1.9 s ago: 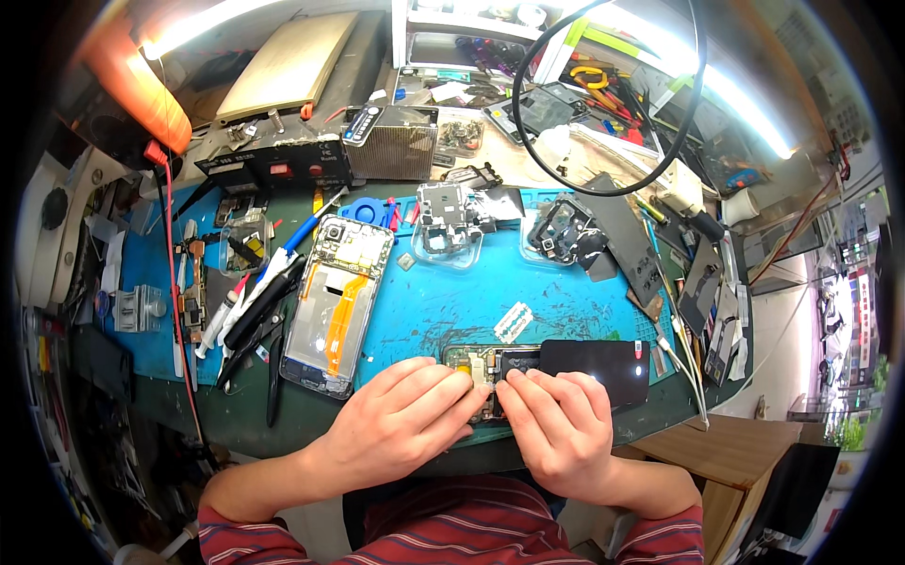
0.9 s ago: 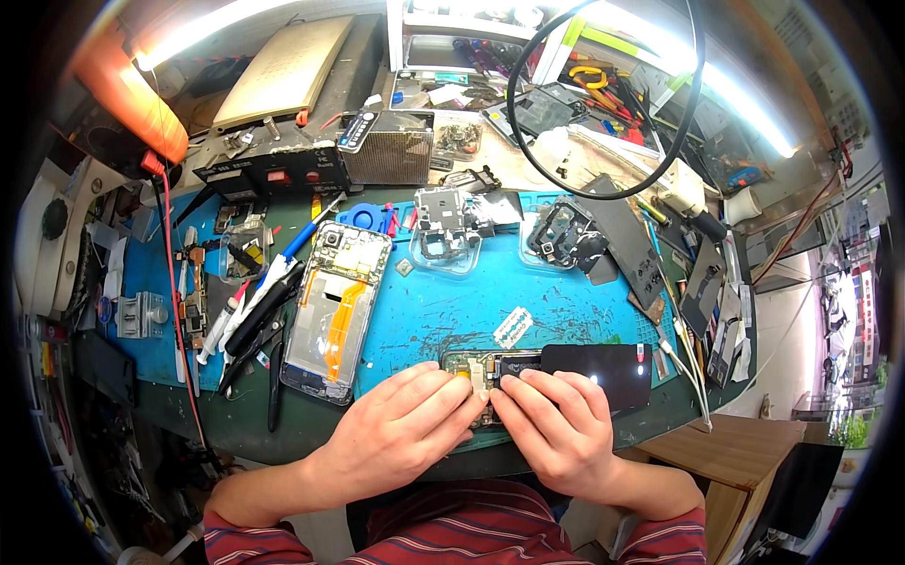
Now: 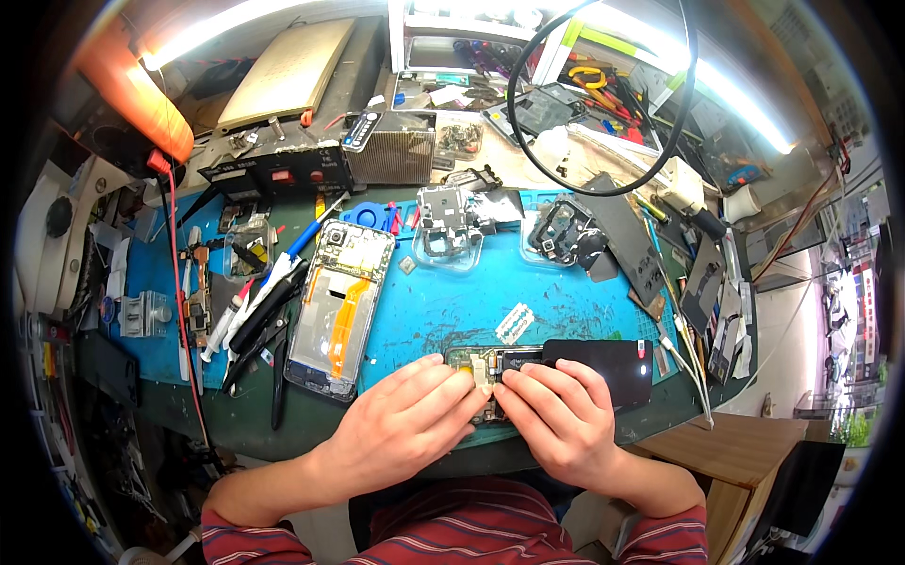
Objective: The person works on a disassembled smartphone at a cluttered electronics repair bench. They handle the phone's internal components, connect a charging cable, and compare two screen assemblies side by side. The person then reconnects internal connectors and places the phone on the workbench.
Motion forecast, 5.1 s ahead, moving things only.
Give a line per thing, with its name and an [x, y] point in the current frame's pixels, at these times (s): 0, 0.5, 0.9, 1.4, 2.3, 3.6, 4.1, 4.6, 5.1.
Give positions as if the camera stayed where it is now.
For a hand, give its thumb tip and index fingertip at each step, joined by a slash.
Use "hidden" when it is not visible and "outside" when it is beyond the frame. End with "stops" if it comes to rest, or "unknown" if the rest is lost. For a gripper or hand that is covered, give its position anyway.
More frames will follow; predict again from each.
opened smartphone body with dark battery: [498, 377] [496, 378] [497, 378] [495, 381] [491, 379] [508, 376] [493, 373] [490, 381] [475, 370]
left hand: [459, 429]/[484, 391] [459, 426]/[482, 390] [458, 427]/[481, 390] [461, 426]/[487, 378] [457, 421]/[485, 374] [458, 413]/[510, 387] [456, 414]/[498, 384] [451, 406]/[496, 381] [443, 401]/[480, 376]
right hand: [522, 413]/[506, 388] [521, 416]/[507, 390] [519, 416]/[507, 391] [493, 422]/[507, 371] [491, 416]/[506, 367] [528, 420]/[546, 357] [527, 394]/[488, 335] [517, 393]/[488, 332] [499, 387]/[471, 326]

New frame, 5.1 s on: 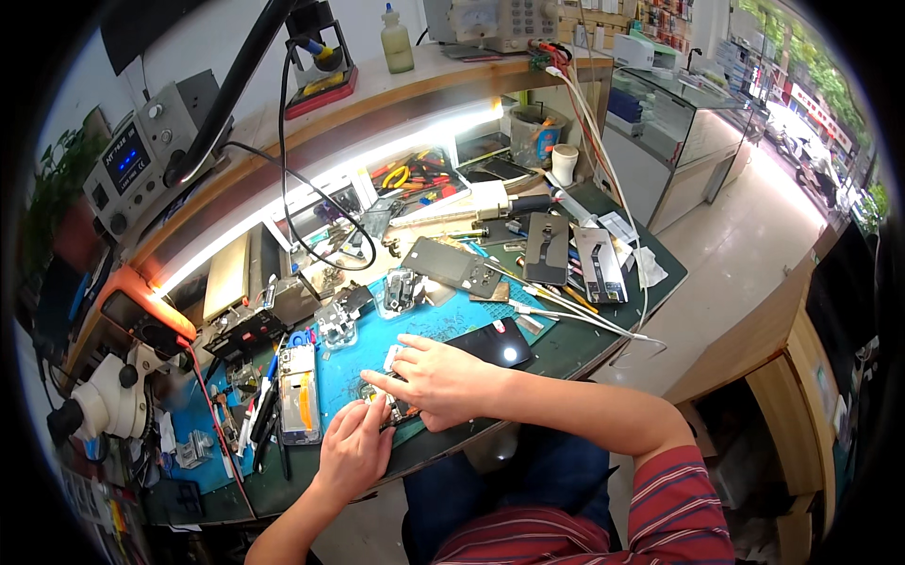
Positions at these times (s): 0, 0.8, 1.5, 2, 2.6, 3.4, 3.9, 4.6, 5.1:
opened smartphone body with dark battery: [390, 400] [390, 401] [390, 401] [391, 400] [405, 393] [385, 401] [389, 406] [513, 244] [484, 249]
black screen assembly: [488, 349] [488, 349] [488, 349] [488, 349] [459, 362] [427, 385] [433, 390] [527, 241] [497, 243]
left hand: [387, 432]/[383, 397] [390, 432]/[382, 397] [394, 433]/[382, 398] [394, 434]/[383, 399] [388, 430]/[380, 395] [344, 413]/[301, 381] [332, 411]/[282, 382] [337, 414]/[292, 383] [365, 417]/[349, 384]
right hand: [422, 408]/[371, 373] [422, 408]/[369, 369] [422, 410]/[370, 370] [422, 410]/[371, 370] [471, 366]/[441, 296] [454, 402]/[411, 352] [466, 408]/[415, 360] [528, 273]/[543, 222] [501, 271]/[518, 221]

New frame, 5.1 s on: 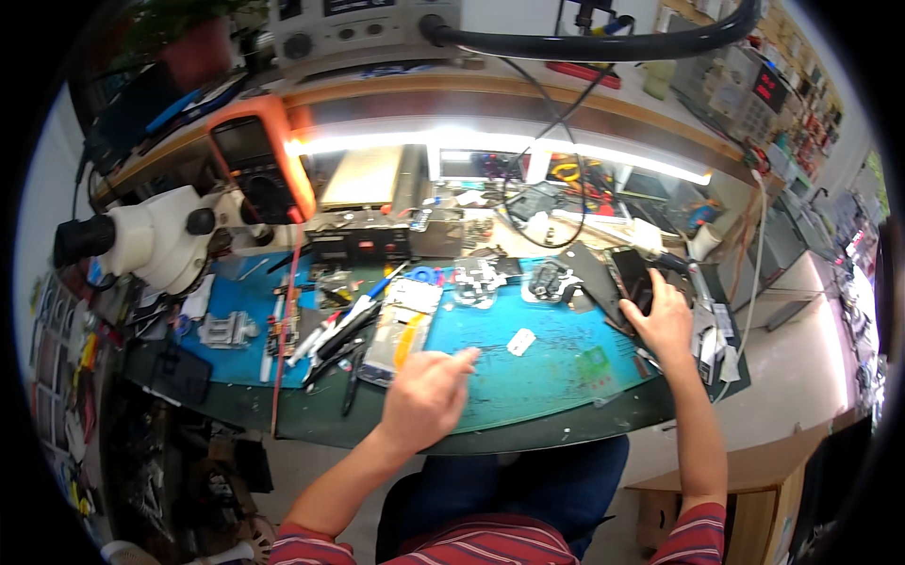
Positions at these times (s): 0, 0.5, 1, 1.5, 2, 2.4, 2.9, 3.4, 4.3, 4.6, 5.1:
phone frame with orange flex cable: [399, 332] [397, 318] [403, 368] [411, 427] [485, 367] [493, 376] [504, 388] stops
replacement screen with red backing: hidden hidden hidden hidden hidden hidden hidden [763, 514] [656, 519] [674, 485] [633, 479]
clear plastic screen bag: hidden hidden hidden hidden hidden hidden hidden [764, 512] [652, 519] [672, 484] [639, 471]
razor blade: [520, 342] [520, 342] [520, 342] [511, 332] [579, 328] stops
left hand: [462, 383]/[471, 347] [414, 355]/[369, 299] [370, 378]/[388, 353] [396, 437]/[395, 407] [452, 359]/[470, 347] [445, 384]/[467, 384] [532, 453]/[545, 445] [632, 483]/[641, 452] [589, 489]/[575, 479] [588, 510]/[582, 505] [575, 469]/[567, 462]
right hand: [625, 306]/[656, 271] [655, 372]/[683, 335] [683, 440]/[707, 420] [478, 400]/[488, 345] [639, 413]/[645, 393] outside unknown

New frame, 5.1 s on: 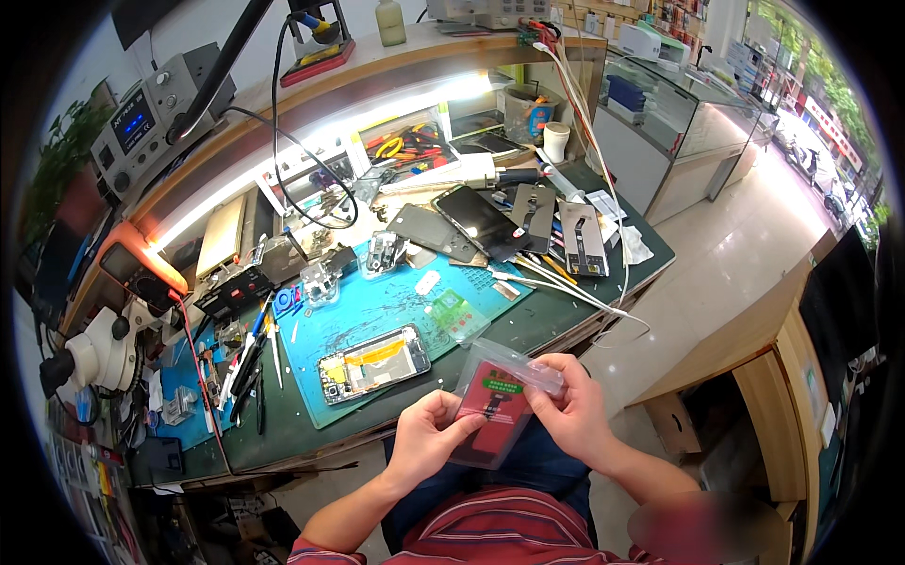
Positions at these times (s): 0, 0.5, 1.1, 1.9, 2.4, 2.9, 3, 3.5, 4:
opened smartphone body with dark battery: [468, 219] [468, 219] [468, 219] [468, 219] [468, 219] [468, 219] [468, 219] [468, 219] [453, 208]
replacement screen with red backing: [493, 412] [511, 453] [571, 447] [643, 412] [596, 443] [364, 408] [327, 404] [244, 399] [245, 402]
clear plastic screen bag: [498, 401] [516, 444] [565, 413] [847, 444] hidden hidden hidden hidden hidden
left hand: [480, 418]/[471, 413] [483, 469]/[483, 436] [538, 458]/[552, 442] [599, 424]/[607, 424] [574, 446]/[597, 453] [463, 456]/[442, 389] [435, 458]/[396, 373] [247, 434]/[266, 379] [249, 440]/[266, 381]
right hand: [528, 389]/[529, 365] [543, 420]/[535, 427] [597, 404]/[586, 405] unknown

